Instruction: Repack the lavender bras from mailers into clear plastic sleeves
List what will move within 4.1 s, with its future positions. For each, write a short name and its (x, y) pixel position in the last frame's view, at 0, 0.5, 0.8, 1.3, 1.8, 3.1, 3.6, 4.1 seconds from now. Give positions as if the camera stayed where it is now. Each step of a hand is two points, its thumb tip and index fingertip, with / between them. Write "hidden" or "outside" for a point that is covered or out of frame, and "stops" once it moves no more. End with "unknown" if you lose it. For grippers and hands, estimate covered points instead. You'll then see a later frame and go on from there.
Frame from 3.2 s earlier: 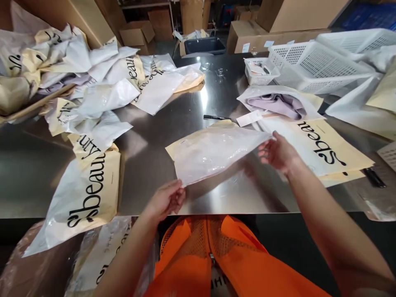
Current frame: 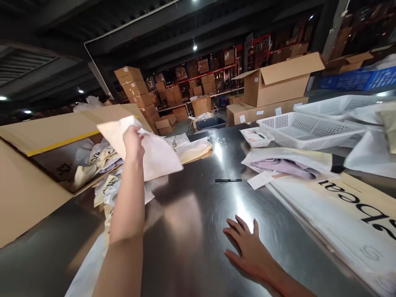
white and cream plastic sleeve: (144, 150) (192, 253) (208, 255) (220, 256) (251, 262) (246, 263) (203, 231) (198, 236)
lavender bra with tag: hidden hidden hidden hidden hidden hidden (276, 292) (241, 240)
left hand: (137, 127)/(141, 127) (247, 221)/(248, 233) (263, 249)/(266, 251) (269, 241)/(265, 245) (279, 229)/(269, 220) (206, 211)/(202, 216) (187, 200)/(182, 197) outside/(236, 280)
right hand: (226, 251)/(224, 234) (261, 233)/(244, 235) (268, 247)/(257, 248) (273, 253)/(267, 258) (245, 292)/outside unknown

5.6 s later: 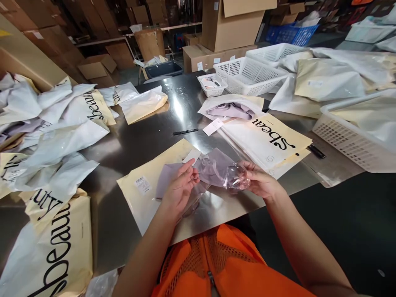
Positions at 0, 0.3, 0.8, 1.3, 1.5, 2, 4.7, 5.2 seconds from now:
clear plastic bra insert: (220, 177) (219, 172) (169, 180) (152, 202) (170, 203) (178, 201) hidden hidden
left hand: (193, 167)/(192, 160) (208, 171)/(205, 166) (158, 181)/(145, 184) (122, 207)/(119, 196) (133, 207)/(133, 200) (137, 210)/(146, 201) unknown
right hand: (244, 174)/(242, 173) (244, 165)/(235, 164) (204, 190)/(209, 172) (208, 179)/(217, 155) (195, 191)/(185, 191) (206, 179)/(205, 187) (334, 117)/(325, 114) unknown

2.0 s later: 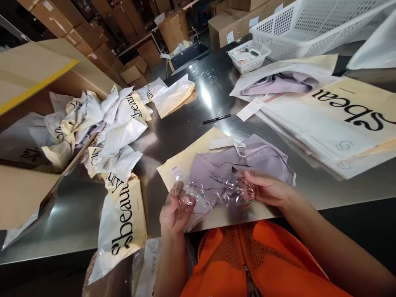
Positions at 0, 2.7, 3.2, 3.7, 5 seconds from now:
white and cream plastic sleeve: (189, 173) (189, 173) (189, 173) (189, 173) (203, 175)
lavender bra with tag: (238, 167) (229, 166) (230, 170) (231, 177) (308, 175)
right hand: (244, 171)/(243, 180) outside unknown

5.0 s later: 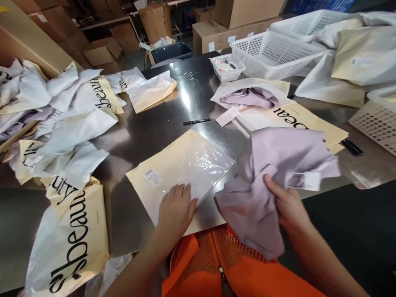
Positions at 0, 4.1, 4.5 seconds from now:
white and cream plastic sleeve: (181, 177) (213, 179) (199, 174)
left hand: (197, 198)/(192, 185) (188, 230)/(183, 248) (134, 203)/(124, 221)
right hand: (261, 174)/(262, 169) (192, 227)/(196, 249) (288, 157)/(305, 172)

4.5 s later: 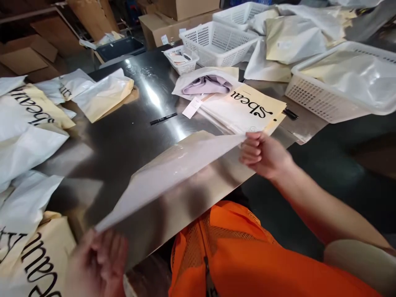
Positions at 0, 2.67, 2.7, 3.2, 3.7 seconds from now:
white and cream plastic sleeve: (25, 210) outside (1, 219) outside (148, 165)
left hand: (100, 223)/(91, 248) (45, 185)/(32, 186) (34, 186)/(24, 187) unknown

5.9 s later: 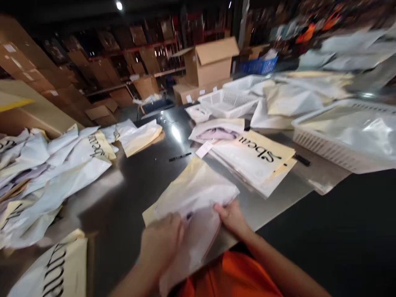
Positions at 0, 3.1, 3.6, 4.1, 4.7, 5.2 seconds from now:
white and cream plastic sleeve: (191, 210) (102, 269) (96, 262) (80, 255) (140, 219) (140, 219)
lavender bra with tag: hidden hidden (196, 189) (194, 192) (189, 192) (190, 195)
clear plastic bra insert: hidden hidden hidden hidden (202, 184) (223, 180)
left hand: (172, 219)/(175, 225) (187, 240)/(172, 228) (182, 254)/(174, 236) (176, 250)/(174, 234) (187, 212)/(174, 201) (187, 207)/(173, 196)

